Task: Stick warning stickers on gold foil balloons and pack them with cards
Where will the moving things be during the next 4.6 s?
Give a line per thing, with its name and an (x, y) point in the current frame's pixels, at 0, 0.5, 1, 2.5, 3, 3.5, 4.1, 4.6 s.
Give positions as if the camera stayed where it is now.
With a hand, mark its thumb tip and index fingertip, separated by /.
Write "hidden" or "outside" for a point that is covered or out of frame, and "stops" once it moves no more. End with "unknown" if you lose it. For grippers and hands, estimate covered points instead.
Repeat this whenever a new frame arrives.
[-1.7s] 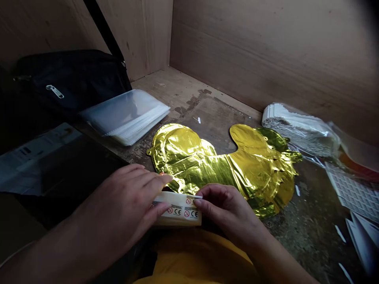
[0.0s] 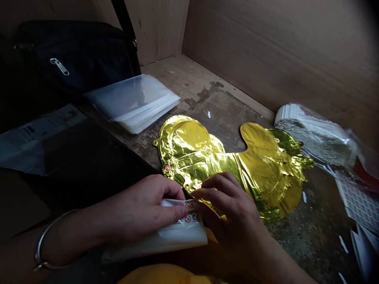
sheet of warning stickers: (171, 232) (168, 236) (139, 193) (122, 177) (122, 171) (115, 174) (122, 175) (144, 183)
small CE warning sticker: (189, 206) (189, 206) (201, 160) (174, 163) (179, 162) hidden hidden hidden
left hand: (192, 209)/(185, 216) (193, 210)/(182, 217) (168, 194)/(173, 197) (166, 187)/(165, 191) (164, 190)/(166, 192) (150, 187)/(158, 192) (162, 195)/(166, 198) (161, 188)/(167, 193)
right hand: (199, 199)/(192, 198) (202, 214)/(191, 213) (202, 161)/(203, 167) (176, 162)/(180, 170) (194, 162)/(190, 159) (173, 173)/(176, 168) (173, 171)/(176, 172) (178, 159)/(187, 167)

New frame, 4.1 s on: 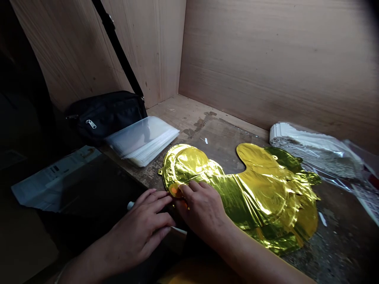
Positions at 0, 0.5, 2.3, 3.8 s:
sheet of warning stickers: (133, 207) (152, 214) hidden (248, 255)
left hand: (169, 226)/(173, 228) (167, 218)/(173, 223) unknown
right hand: (178, 199)/(181, 200) (182, 187)/(191, 195) (314, 229)/(289, 224) (288, 244)/(284, 257)

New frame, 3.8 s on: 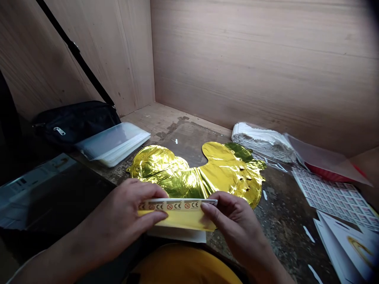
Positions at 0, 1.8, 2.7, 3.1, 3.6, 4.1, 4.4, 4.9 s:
sheet of warning stickers: (176, 216) (177, 219) (170, 231) (165, 234) (163, 233) (162, 235) (161, 234) (160, 239)
small CE warning sticker: (191, 205) (190, 209) (182, 214) (178, 216) (174, 213) (173, 215) stops
left hand: (167, 213)/(167, 201) (159, 203)/(159, 178) (175, 213)/(175, 223) (171, 214)/(171, 225) (169, 214)/(170, 224) (167, 215)/(167, 224) (168, 216)/(168, 225) (167, 216)/(167, 221)
right hand: (202, 203)/(205, 216) (199, 211)/(198, 221) (185, 213)/(186, 222) (186, 213)/(183, 204) (182, 209)/(178, 214) (178, 211)/(175, 209) (177, 209)/(173, 215) (179, 215)/(173, 220)

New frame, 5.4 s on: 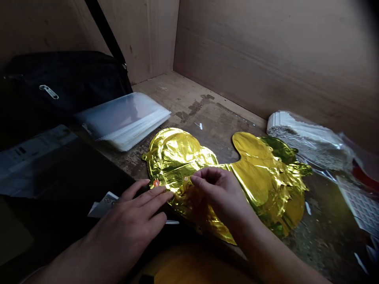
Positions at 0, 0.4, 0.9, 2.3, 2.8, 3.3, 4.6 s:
small CE warning sticker: (187, 182) (165, 175) (165, 177) (168, 178) stops
left hand: (166, 218)/(163, 225) (163, 214)/(161, 219) (164, 211)/(164, 217) (163, 210)/(165, 215) (165, 210)/(163, 216) (164, 210)/(163, 217) (160, 211)/(163, 219)
right hand: (189, 176)/(194, 183) (171, 171)/(173, 177) (169, 173)/(170, 179) (181, 174)/(177, 175) (171, 177)/(164, 178) (170, 176)/(169, 183) (193, 175)/(189, 165)

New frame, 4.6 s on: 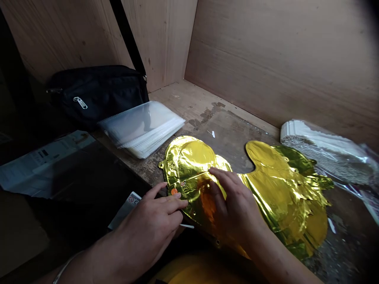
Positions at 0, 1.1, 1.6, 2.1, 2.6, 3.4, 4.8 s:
sheet of warning stickers: (126, 211) (170, 236) (216, 169) (225, 146) (232, 127) stops
left hand: (179, 221)/(182, 229) (169, 222)/(170, 235) (168, 159)/(168, 156) (181, 189)/(182, 181) (185, 182)/(184, 181) (183, 181)/(184, 181) (184, 190)/(183, 180)
right hand: (211, 184)/(205, 174) (214, 211)/(203, 202) (257, 160)/(251, 165) unknown

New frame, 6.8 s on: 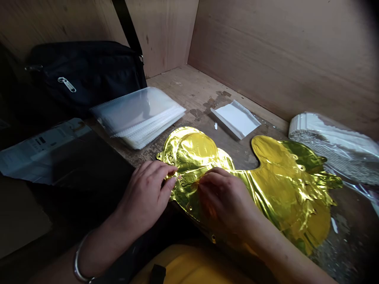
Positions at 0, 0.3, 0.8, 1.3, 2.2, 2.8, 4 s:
left hand: (175, 178)/(177, 172) (170, 183)/(174, 176) (171, 185)/(178, 178) (171, 184)/(179, 173) (171, 185)/(178, 175) (171, 184)/(179, 173) (186, 184)/(184, 182)
right hand: (203, 184)/(199, 188) (203, 186)/(197, 189) (198, 179)/(192, 183) (187, 185)/(179, 176) (192, 178)/(188, 172) (187, 176)/(183, 181) (193, 188)/(192, 181)

